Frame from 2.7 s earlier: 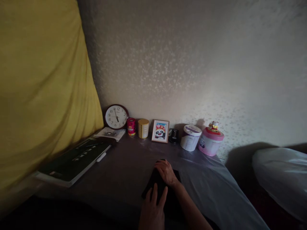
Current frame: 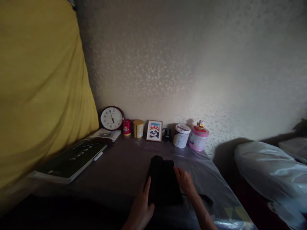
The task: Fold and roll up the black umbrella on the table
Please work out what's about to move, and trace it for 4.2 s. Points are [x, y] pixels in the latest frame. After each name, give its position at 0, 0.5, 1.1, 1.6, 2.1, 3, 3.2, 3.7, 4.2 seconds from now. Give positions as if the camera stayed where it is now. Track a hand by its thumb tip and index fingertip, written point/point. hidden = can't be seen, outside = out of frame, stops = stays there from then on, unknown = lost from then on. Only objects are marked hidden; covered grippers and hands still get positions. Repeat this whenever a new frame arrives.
black folding umbrella: [160, 181] [158, 181] [154, 184] [156, 181] [156, 181] [159, 179] [157, 180] [158, 182] [154, 183]
left hand: [148, 206]/[149, 177] [148, 207]/[148, 178] [146, 207]/[144, 187] [149, 192]/[153, 183] [148, 198]/[152, 179] [151, 201]/[151, 178] [148, 207]/[150, 178] [147, 207]/[147, 179] [144, 207]/[149, 185]
right hand: [175, 169]/[172, 172] [156, 165]/[156, 164] [148, 167]/[146, 168] [146, 171]/[143, 172] [149, 166]/[146, 169] [175, 172]/[173, 174] [170, 173]/[171, 172] [159, 164]/[159, 163] [148, 166]/[148, 162]

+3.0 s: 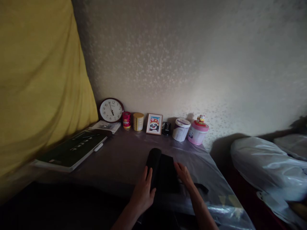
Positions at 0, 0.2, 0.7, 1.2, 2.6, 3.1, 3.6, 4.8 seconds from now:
left hand: [151, 189]/[151, 169] [148, 194]/[150, 168] [147, 194]/[147, 170] [145, 194]/[149, 175] [149, 190]/[149, 173] [151, 186]/[149, 169] [152, 189]/[148, 169] [145, 194]/[149, 176]
right hand: [175, 163]/[172, 165] [169, 164]/[170, 164] [160, 156]/[159, 155] [148, 157]/[149, 154] [149, 153]/[148, 158] [171, 154]/[168, 155] [173, 166]/[172, 169] [149, 157]/[149, 154]

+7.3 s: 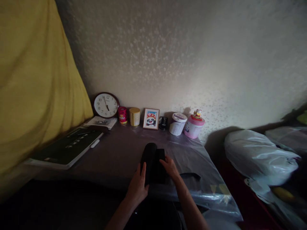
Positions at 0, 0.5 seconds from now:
right hand: [160, 160]/[161, 157] [146, 156]/[149, 150]

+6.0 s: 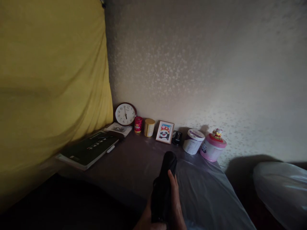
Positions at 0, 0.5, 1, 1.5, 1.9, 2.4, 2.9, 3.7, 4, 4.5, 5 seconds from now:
black folding umbrella: [164, 185] [164, 187] [164, 189] [162, 187] [160, 185] [156, 183] [156, 182] [153, 186] stops
left hand: [167, 213]/[165, 200] [160, 228]/[156, 188] outside/[154, 188] unknown
right hand: [170, 172]/[168, 168] [167, 173]/[167, 169] [167, 173]/[167, 171] [164, 175]/[165, 172] [161, 177]/[165, 171] [159, 180]/[159, 177] [160, 187]/[160, 187] [159, 174]/[157, 173] [155, 181]/[149, 174] [167, 189]/[164, 190] [158, 185]/[154, 180]

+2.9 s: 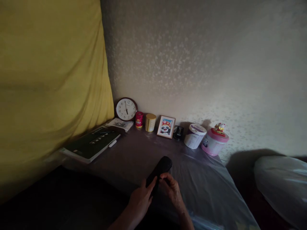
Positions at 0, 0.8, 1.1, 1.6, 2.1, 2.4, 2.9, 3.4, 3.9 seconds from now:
black folding umbrella: [157, 174] [154, 178] [153, 177] [156, 178] [155, 178] [156, 178] [156, 176] [151, 178] [151, 173]
left hand: [149, 196]/[155, 179] [143, 205]/[149, 180] [138, 206]/[150, 181] [138, 205]/[150, 181] [135, 204]/[149, 183] [135, 204]/[149, 183] [137, 203]/[149, 183] [141, 194]/[141, 177] [129, 192]/[139, 173]
right hand: [161, 180]/[161, 180] [160, 167]/[158, 166] [157, 174]/[150, 167] [168, 181]/[165, 183] [160, 177]/[155, 173] [167, 181]/[164, 179] [168, 182]/[166, 180] [187, 186]/[185, 183] [187, 187]/[184, 184]

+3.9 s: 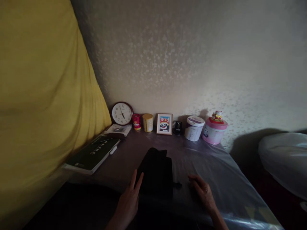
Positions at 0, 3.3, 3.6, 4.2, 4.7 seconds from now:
black folding umbrella: [154, 172] [173, 177] [173, 177] [175, 179] [176, 176]
left hand: [135, 195]/[143, 175] [160, 200]/[155, 176] [162, 206]/[155, 178] [160, 205]/[162, 188] [166, 202]/[169, 182]
right hand: [192, 180]/[189, 178] [191, 169]/[184, 160] [182, 163]/[174, 161] [164, 163]/[161, 165] [162, 166]/[159, 169]

